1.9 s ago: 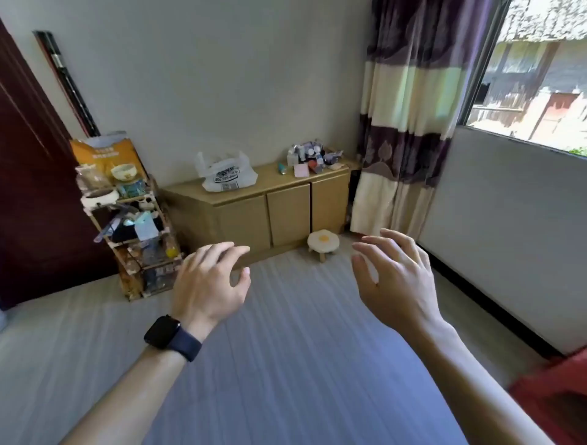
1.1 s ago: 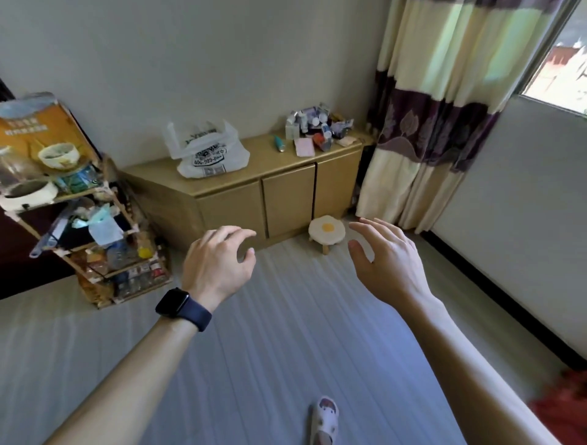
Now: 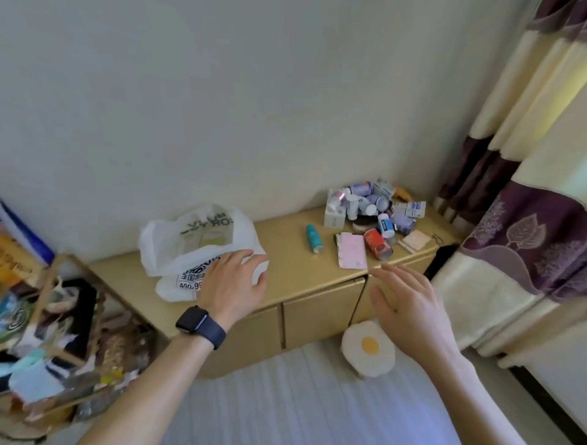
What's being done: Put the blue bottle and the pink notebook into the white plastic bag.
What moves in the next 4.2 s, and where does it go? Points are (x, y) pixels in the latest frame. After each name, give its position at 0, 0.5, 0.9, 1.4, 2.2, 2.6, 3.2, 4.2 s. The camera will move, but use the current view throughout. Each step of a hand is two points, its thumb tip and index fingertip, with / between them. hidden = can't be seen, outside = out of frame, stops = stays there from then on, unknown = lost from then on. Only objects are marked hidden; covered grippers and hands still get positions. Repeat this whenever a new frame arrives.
teal blue bottle: (314, 239) (314, 239) (314, 239) (315, 235) (200, 201) (189, 218) (202, 242) (195, 243)
pink spiral notebook: (352, 250) (352, 250) (352, 250) (350, 256) (285, 199) (250, 210) (249, 226) (216, 245)
left hand: (262, 271)/(265, 256) (300, 223)/(300, 218) (316, 235)/(307, 234) (321, 239)/(313, 242) (212, 200)/(197, 197) (194, 227)/(186, 203) (200, 242)/(197, 231) (171, 225)/(174, 211)
right hand: (374, 289)/(371, 270) (360, 232)/(359, 225) (352, 246)/(361, 241) (349, 259)/(364, 252) (289, 195)/(288, 197) (248, 206)/(247, 208) (240, 219)/(239, 220) (212, 221)/(219, 217)

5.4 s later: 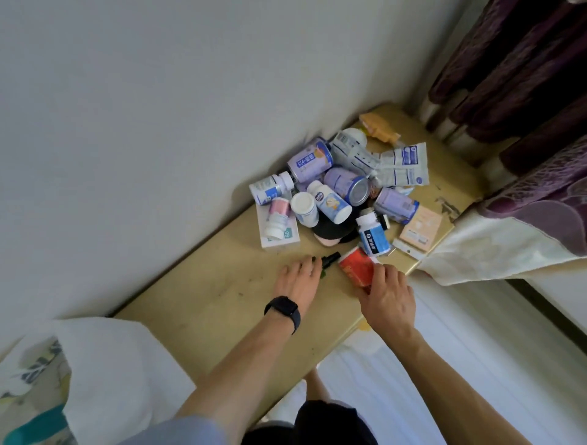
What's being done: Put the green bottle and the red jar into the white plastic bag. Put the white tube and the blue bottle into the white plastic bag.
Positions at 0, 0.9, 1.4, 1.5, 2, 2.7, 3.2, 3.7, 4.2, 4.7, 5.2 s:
green spray bottle: (325, 264) (158, 334) outside outside outside outside stops
red jar with white lid: (360, 268) (284, 313) outside outside outside outside outside stops
small white tube: hidden hidden (220, 388) (220, 388) (220, 388) (220, 388) (220, 388) (220, 388) (235, 357) (245, 337) (31, 433)
blue-label bottle with white cap: (373, 235) (373, 235) (373, 235) (373, 235) (373, 235) (373, 235) (373, 235) (373, 235) (373, 235) (352, 267) (154, 388)
left hand: (300, 283)/(311, 270) (162, 363)/(124, 310) outside outside outside outside outside (183, 384)/(182, 336) (258, 328)/(249, 305) (238, 326)/(236, 313) outside
right hand: (360, 297)/(375, 280) (262, 341)/(283, 312) outside outside outside outside outside (242, 382)/(241, 355) (351, 283)/(368, 254) (340, 283)/(364, 271) (136, 427)/(146, 377)

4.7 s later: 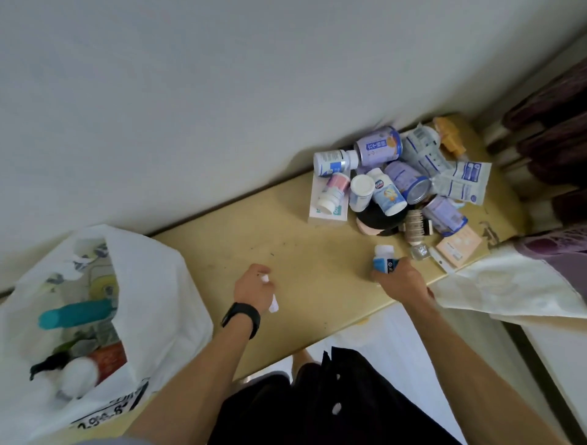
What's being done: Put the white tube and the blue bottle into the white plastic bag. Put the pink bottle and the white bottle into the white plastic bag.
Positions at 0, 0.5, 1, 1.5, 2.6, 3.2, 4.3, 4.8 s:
small white tube: (270, 294) (115, 305) (93, 323) (80, 334) stops
blue-label bottle with white cap: (385, 261) (207, 311) (47, 378) (95, 357) (121, 369) stops
pink-label bottle: (333, 193) (333, 193) (333, 193) (333, 193) (333, 193) (333, 193) (212, 261) (33, 332)
white bottle with light blue label: (361, 193) (361, 193) (361, 193) (361, 193) (361, 193) (361, 193) (315, 255) (115, 367)
left hand: (269, 282)/(268, 269) (72, 323)/(62, 312) (30, 352)/(37, 340) (5, 386)/(18, 354) (49, 337)/(19, 284) (303, 263)/(306, 228) (218, 274)/(204, 266) (31, 340)/(16, 326)
right hand: (372, 272)/(395, 268) (194, 335)/(202, 297) (24, 404)/(58, 358) (86, 368)/(103, 328) (95, 378)/(99, 343) (349, 283)/(351, 264) (302, 260)/(328, 244) (96, 337)/(102, 360)

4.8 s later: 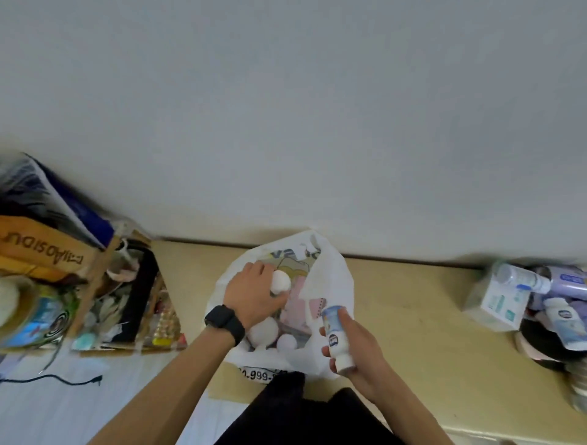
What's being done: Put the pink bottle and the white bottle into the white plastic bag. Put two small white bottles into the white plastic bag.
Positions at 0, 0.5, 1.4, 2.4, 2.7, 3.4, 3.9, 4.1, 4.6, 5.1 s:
pink-label bottle: (280, 283) (284, 270) (282, 274) stops
white bottle with light blue label: (338, 339) (334, 371) (278, 300) (273, 302) stops
small white bottle with dark blue print: (523, 279) (523, 279) (523, 279) (523, 279) (523, 279) (535, 284) (507, 290) (456, 306) (279, 300) (243, 306)
small white bottle with round blue logo: (568, 324) (568, 324) (568, 324) (568, 324) (568, 324) (566, 311) (562, 332) (526, 350) (375, 332) (294, 293)
left hand: (290, 287)/(275, 273) (279, 264)/(278, 264) (211, 300)/(226, 268) (355, 286)/(365, 260) (464, 329)/(472, 306) (529, 291)/(539, 269) (516, 306)/(509, 284) (470, 317)/(463, 282) (290, 298)/(273, 274) (257, 311)/(244, 279)
right hand: (339, 309)/(325, 328) (330, 345)/(333, 354) (265, 301)/(282, 291) (402, 327)/(407, 310) (526, 377)/(530, 362) (566, 324)/(578, 314) (549, 337)/(563, 337) (511, 358)/(517, 345) (358, 322)/(363, 328) (274, 283)/(296, 282)

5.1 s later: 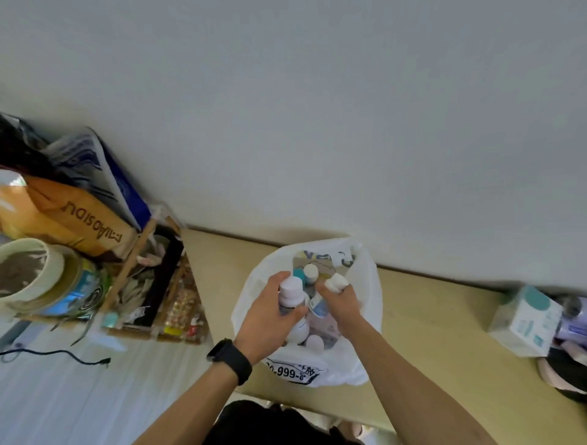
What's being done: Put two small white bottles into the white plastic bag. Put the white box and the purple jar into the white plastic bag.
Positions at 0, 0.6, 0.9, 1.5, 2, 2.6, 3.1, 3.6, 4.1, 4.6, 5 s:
small white bottle with dark blue print: (293, 299) (346, 310) (342, 330) (340, 343) (337, 347) stops
small white bottle with round blue logo: (329, 294) (380, 325) (366, 310) (359, 337) (356, 342) stops
white and teal box: (527, 321) (527, 321) (527, 321) (527, 321) (527, 321) (527, 321) (527, 321) (536, 315) (511, 328) (463, 329) (343, 293)
purple can: outside outside outside outside outside outside outside outside outside (545, 380) (414, 326)
left hand: (305, 305)/(293, 272) (350, 320)/(350, 296) (346, 338)/(337, 318) (341, 343)/(335, 329) (343, 332)/(338, 315) (371, 280)/(374, 280) (504, 333)/(507, 326) (560, 344)/(554, 303) (518, 357)/(528, 315) (457, 346)/(460, 287) (344, 304)/(331, 259)
right hand: (313, 282)/(329, 284) (363, 325)/(384, 323) (352, 311)/(370, 304) (352, 349)/(360, 329) (363, 359)/(366, 321) (412, 349)/(412, 332) (544, 382)/(545, 365) outside outside (553, 382)/(514, 364) (416, 324)/(385, 308)

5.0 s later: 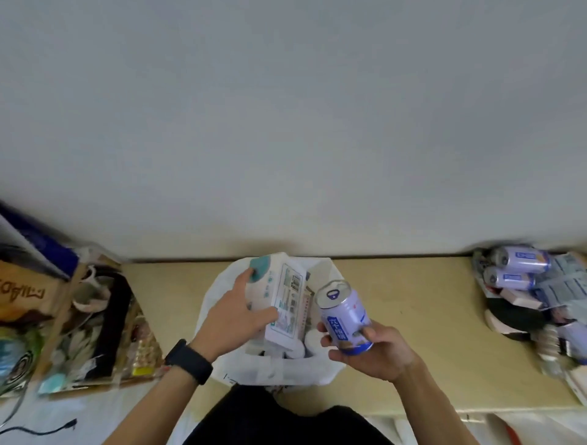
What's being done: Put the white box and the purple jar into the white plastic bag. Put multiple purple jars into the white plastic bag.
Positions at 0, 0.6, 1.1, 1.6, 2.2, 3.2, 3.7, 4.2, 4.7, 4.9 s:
white and teal box: (278, 299) (296, 288) (284, 297) (285, 301) (285, 301) (285, 301) (285, 301) hidden hidden hidden
purple can: (345, 317) (379, 352) (377, 325) (339, 301) (318, 292) (323, 309) hidden hidden hidden hidden
purple can: (523, 259) (523, 259) (523, 259) (523, 259) (523, 259) (523, 259) (523, 259) (523, 259) (523, 258) (473, 258)
white plastic bag: (273, 323) (273, 323) (273, 323) (272, 329) (283, 326) (286, 299) stops
left hand: (277, 311)/(260, 269) (317, 289)/(288, 268) (298, 313)/(285, 287) (282, 270)/(279, 260) (272, 254)/(269, 262) (310, 261)/(308, 238) (473, 296)/(475, 270) (525, 270)/(524, 247) (527, 267)/(505, 253) (484, 265)/(460, 254)
right hand: (344, 315)/(321, 305) (387, 377)/(352, 347) (378, 340)/(356, 328) (327, 316)/(327, 299) (310, 294)/(309, 294) (351, 305)/(346, 291) (552, 329)/(555, 320) (546, 317)/(560, 316) (517, 291)/(532, 291) (502, 288)/(518, 274)

